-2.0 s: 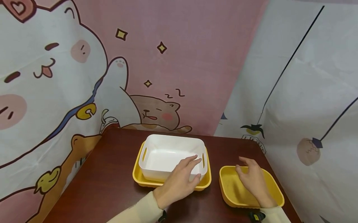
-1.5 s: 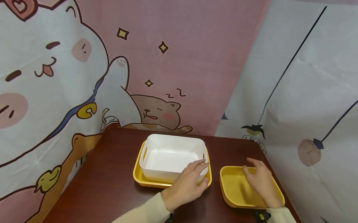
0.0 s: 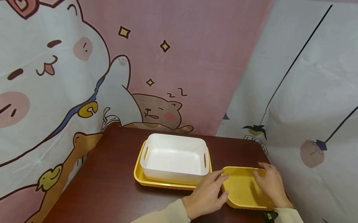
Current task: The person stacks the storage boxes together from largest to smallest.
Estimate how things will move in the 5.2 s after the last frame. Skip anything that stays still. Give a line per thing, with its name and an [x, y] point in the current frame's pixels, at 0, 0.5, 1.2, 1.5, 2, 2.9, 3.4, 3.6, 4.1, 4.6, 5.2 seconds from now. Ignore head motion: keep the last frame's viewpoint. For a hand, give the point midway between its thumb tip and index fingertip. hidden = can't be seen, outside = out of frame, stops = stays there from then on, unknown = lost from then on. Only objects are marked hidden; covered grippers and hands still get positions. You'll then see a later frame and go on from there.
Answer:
small yellow storage box: [252, 188] [252, 188] [252, 188] [251, 188] [252, 188] [252, 188] [253, 185] [252, 183] [252, 177] [249, 171] [243, 166]
left hand: [232, 183] [233, 183] [234, 183] [234, 183] [232, 183] [233, 184] [233, 180] [232, 178] [231, 170] [226, 163] [219, 157]
right hand: [262, 167] [265, 169] [271, 176] [273, 178] [275, 181] [280, 184] [281, 180] [282, 178] [282, 171] [282, 166] [276, 160]

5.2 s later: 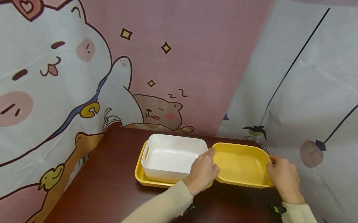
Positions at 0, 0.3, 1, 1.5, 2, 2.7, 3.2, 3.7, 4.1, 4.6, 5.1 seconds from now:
small yellow storage box: [243, 165] [241, 163] [234, 158] [224, 154] [212, 152] [200, 150] [193, 149] [185, 151] [182, 152] [180, 152] [178, 154]
left hand: [219, 157] [217, 155] [210, 149] [200, 145] [189, 143] [177, 140] [170, 140] [164, 140] [161, 142] [159, 141] [155, 147]
right hand: [276, 160] [274, 158] [266, 153] [255, 151] [243, 147] [229, 145] [221, 145] [215, 146] [210, 148] [207, 148] [203, 152]

